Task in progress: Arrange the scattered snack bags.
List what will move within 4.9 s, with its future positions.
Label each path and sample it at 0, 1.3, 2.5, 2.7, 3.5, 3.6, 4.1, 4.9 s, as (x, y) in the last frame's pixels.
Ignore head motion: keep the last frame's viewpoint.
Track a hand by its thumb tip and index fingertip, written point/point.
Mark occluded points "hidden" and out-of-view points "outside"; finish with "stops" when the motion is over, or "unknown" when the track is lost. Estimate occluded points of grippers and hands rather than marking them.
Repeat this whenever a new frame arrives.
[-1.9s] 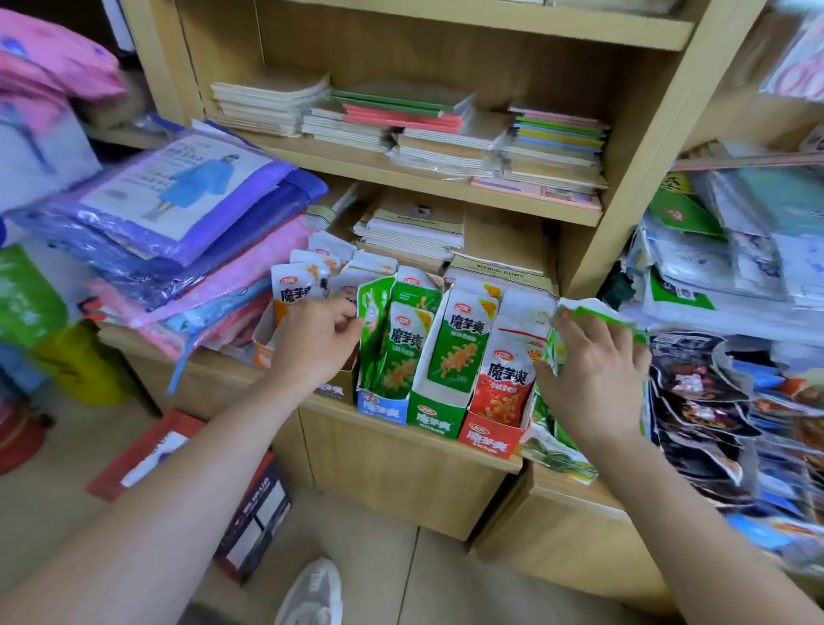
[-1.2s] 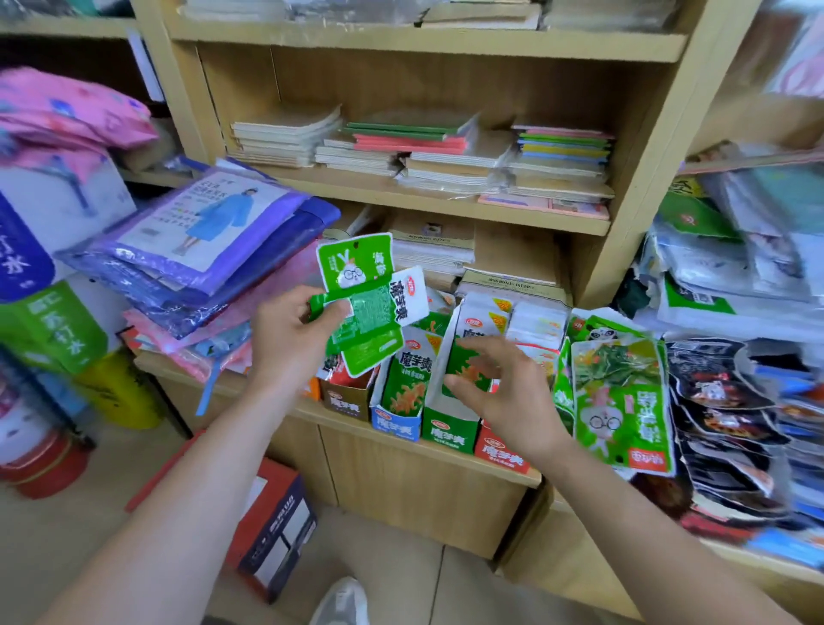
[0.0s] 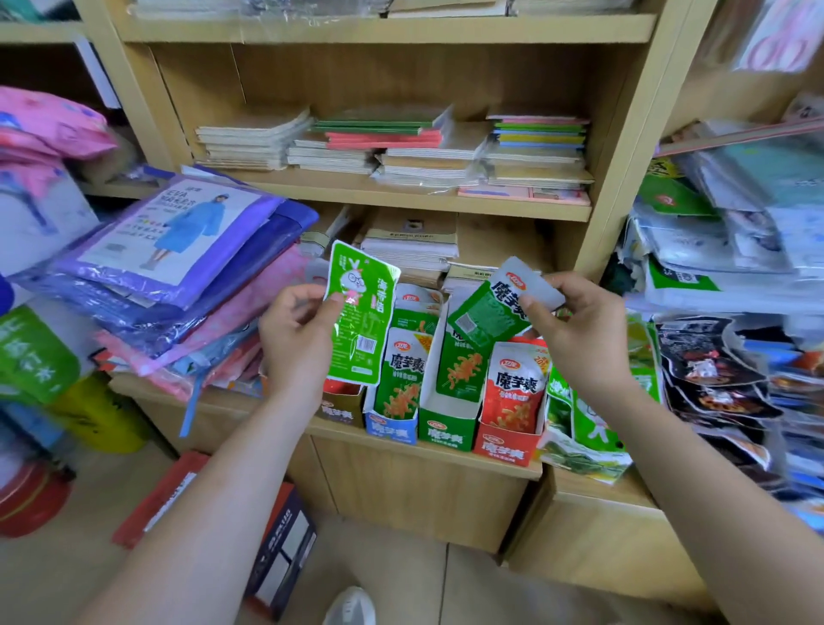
green seaweed snack bag with rabbit: (360, 313) (539, 318) (547, 319) (560, 319) (614, 372) (604, 380) (564, 391) (564, 391)
green konjac snack packet: (502, 304) (455, 399) stops
bunch of green konjac snack packets: (402, 374) (403, 377) (398, 376) (396, 375) (399, 374) (400, 373) (391, 305) (474, 311)
left hand: (337, 296)/(329, 293) (407, 355)/(409, 312) (392, 343)/(400, 329) (411, 365)/(417, 315) (399, 338)/(399, 335) (395, 334)/(398, 332) (350, 278)/(345, 279) (439, 351)/(422, 320)
right hand: (527, 296)/(527, 295) (536, 315)/(535, 299) (550, 320)/(546, 306) (559, 321)/(555, 310) (610, 371)/(643, 303) (594, 389)/(597, 348) (558, 381)/(567, 379) (490, 315)/(490, 305)

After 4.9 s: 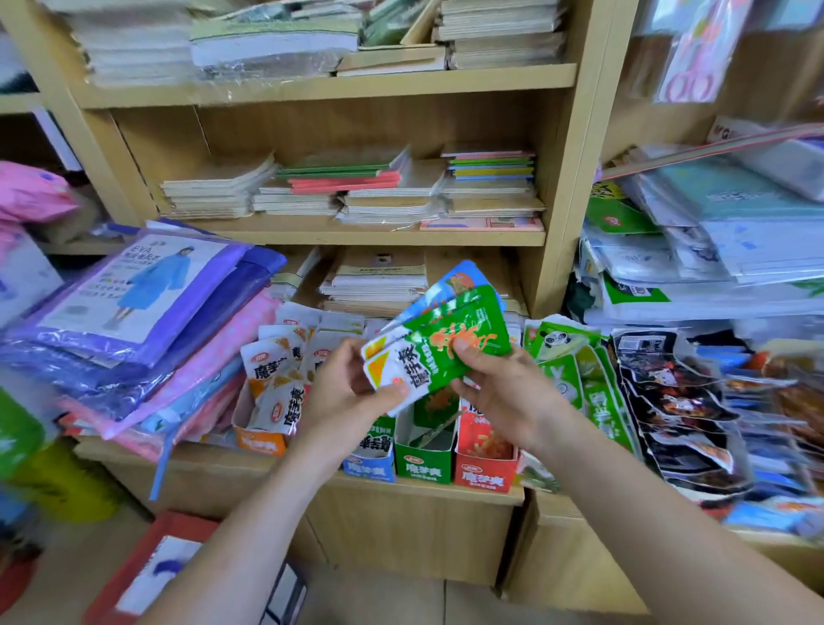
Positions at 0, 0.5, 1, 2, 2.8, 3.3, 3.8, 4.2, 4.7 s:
green konjac snack packet: (434, 432) (434, 432) (434, 432) (434, 432) (434, 432) (434, 432) (434, 432) (432, 421) (433, 405)
bunch of green konjac snack packets: (438, 345) (473, 326) (421, 390) (432, 388) (432, 388) (432, 388) hidden hidden hidden
blue konjac snack packet: (440, 294) (344, 348) (284, 359) (294, 357) (371, 410) (371, 410) hidden hidden hidden
green konjac snack packet: (377, 432) (377, 432) (377, 432) (400, 302) (456, 305) (458, 316) (428, 377) (430, 362) (433, 341)
blue konjac snack packet: hidden hidden hidden (404, 349) (449, 351) (331, 344) (375, 406) (375, 417) (375, 417)
red konjac snack packet: hidden hidden hidden hidden hidden hidden hidden (305, 407) (280, 367)
left hand: (407, 387)/(389, 357) (334, 344)/(343, 347) (278, 351)/(288, 358) (288, 352)/(295, 365) (365, 363)/(359, 346) (305, 339)/(306, 332) (364, 380)/(382, 344) (295, 399)/(279, 374) (236, 349)/(237, 353)
right hand: (453, 348)/(453, 337) (481, 325)/(487, 310) (407, 374)/(408, 333) (434, 272)/(442, 279) (499, 291)/(507, 314) (498, 288)/(492, 291) (430, 367)/(421, 340) (426, 412)/(410, 396) (426, 388)/(407, 364)

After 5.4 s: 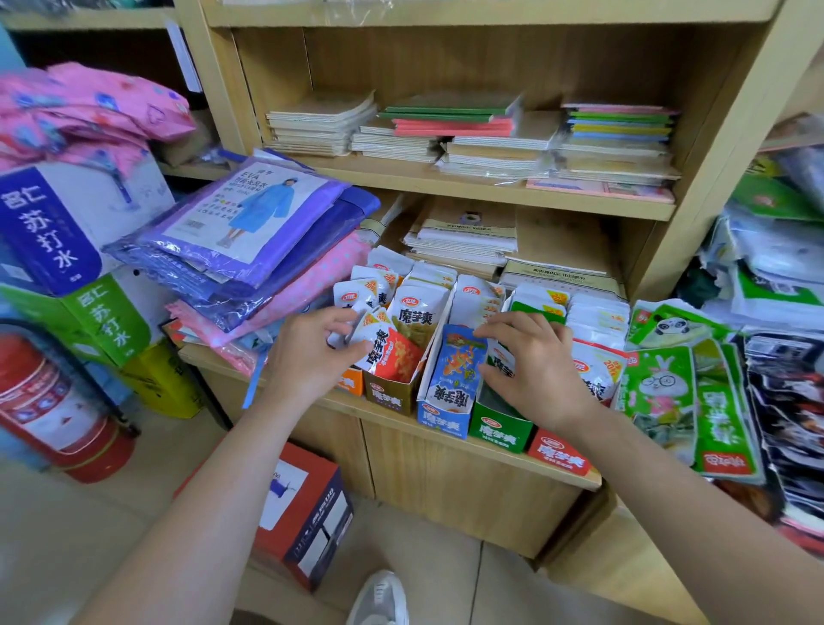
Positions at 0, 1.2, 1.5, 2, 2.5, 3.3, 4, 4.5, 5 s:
green konjac snack packet: (500, 376) (492, 398) stops
green konjac snack packet: (534, 316) hidden hidden (538, 362) stops
red konjac snack packet: (384, 345) (541, 290) (567, 311) (616, 292) (746, 283) (689, 280) (638, 317) (550, 338) (550, 338)
red konjac snack packet: hidden (531, 349) (574, 377) (589, 346) (589, 366) (591, 416) hidden hidden hidden
red konjac snack packet: hidden hidden (607, 381) (627, 367) (722, 330) (617, 340) (597, 394) (591, 397) (581, 393)
left hand: (375, 343)/(361, 317) (483, 275)/(481, 280) (531, 283)/(533, 291) (584, 294)/(582, 288) (572, 335)/(571, 317) (588, 356)/(585, 336) (448, 320)/(450, 311) (473, 389)/(455, 355) (429, 368)/(435, 333)
right hand: (483, 365)/(478, 333) (602, 312)/(585, 277) (597, 373)/(587, 331) (625, 356)/(619, 324) (753, 321)/(751, 316) (708, 324)/(705, 319) (637, 328)/(650, 320) (602, 344)/(606, 346) (598, 384)/(581, 340)

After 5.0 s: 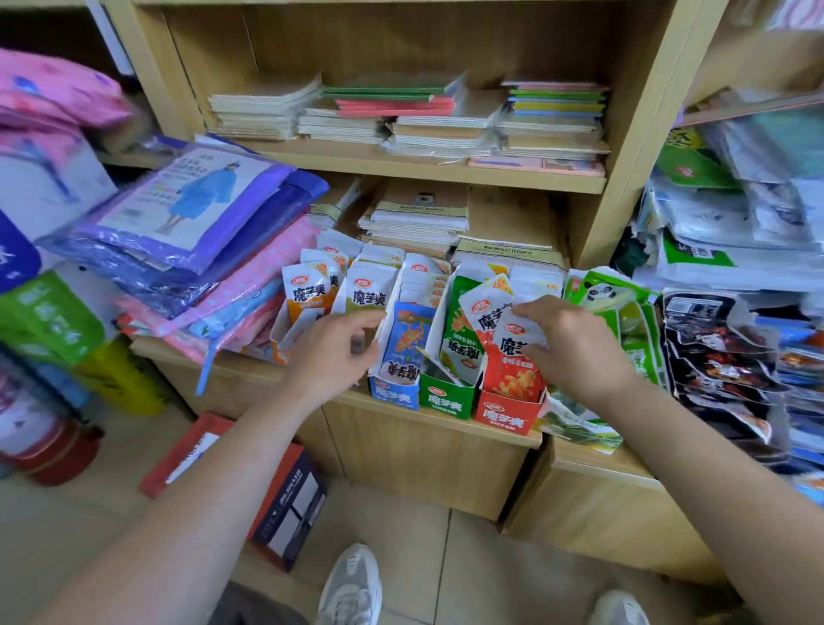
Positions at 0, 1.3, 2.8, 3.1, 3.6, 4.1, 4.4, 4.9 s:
green konjac snack packet: (440, 369) hidden (457, 342) (467, 346) (462, 337) stops
red konjac snack packet: hidden (304, 245) (528, 320) (523, 334) (518, 326) stops
left hand: (377, 344)/(382, 310) (257, 247)/(256, 279) (460, 310)/(457, 275) (492, 323)/(489, 277) (445, 315)/(462, 284) (384, 327)/(389, 302) (394, 358)/(402, 331) (337, 334)/(326, 314)
right hand: (533, 349)/(517, 309) (376, 341)/(384, 293) (528, 334)/(539, 343) (528, 362)/(546, 366) (517, 354)/(543, 305) (522, 377)/(531, 339) (509, 377)/(521, 389) (466, 393)/(492, 338)

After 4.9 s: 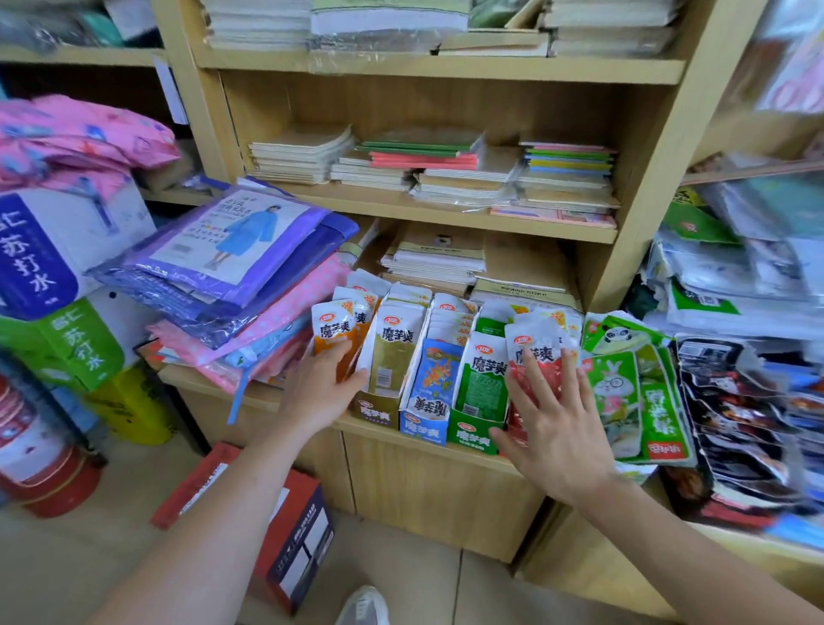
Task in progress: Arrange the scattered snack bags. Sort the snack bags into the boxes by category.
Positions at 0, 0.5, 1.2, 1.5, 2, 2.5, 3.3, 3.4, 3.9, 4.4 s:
red konjac snack packet: (534, 365) (543, 361) (549, 395) stops
orange snack display box: (324, 374) (330, 384) (330, 384) (330, 384) (330, 384) (330, 384) (326, 382) (326, 386) (330, 401) (325, 408)
bunch of orange konjac snack packets: (336, 331) (336, 331) (336, 331) (336, 331) (336, 331) (336, 331) (336, 331) (336, 331) (325, 363) (328, 362)
left hand: (368, 368)/(356, 348) (542, 449)/(546, 400) (574, 406)/(561, 366) (583, 397)/(557, 329) (580, 399)/(571, 340) (645, 456)/(651, 458) (310, 401)/(315, 388) (323, 401)/(320, 370) (317, 427)/(315, 411) (294, 374)/(288, 379)
right hand: (494, 428)/(516, 375) (559, 443)/(546, 404) (724, 523)/(732, 452) (735, 554)/(736, 469) (764, 558)/(755, 478) (751, 505)/(739, 482) (388, 368)/(384, 359) (376, 353)/(373, 338) (350, 407)/(342, 381) (352, 333)/(367, 285)

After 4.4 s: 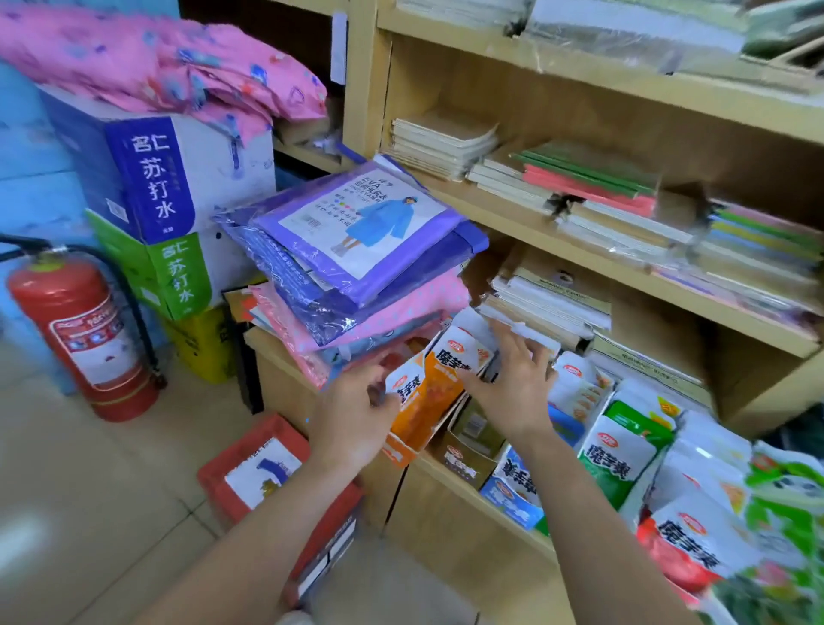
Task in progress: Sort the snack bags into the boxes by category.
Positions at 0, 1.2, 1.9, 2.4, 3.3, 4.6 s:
orange snack display box: (406, 436) (408, 439) (419, 412) (416, 418) (434, 402) (419, 402)
bunch of orange konjac snack packets: (426, 390) (442, 388) (450, 362) (442, 374) (457, 360) (457, 360)
left hand: (391, 395)/(386, 402) (438, 373)/(427, 350) (437, 444)/(419, 378) (438, 445)/(424, 376) (458, 414)/(447, 347) (536, 495)/(524, 444)
right hand: (461, 367)/(492, 318) (475, 396)/(472, 356) (486, 335)/(485, 340) (458, 377)/(466, 338) (515, 386)/(538, 342) (545, 433)/(559, 410)

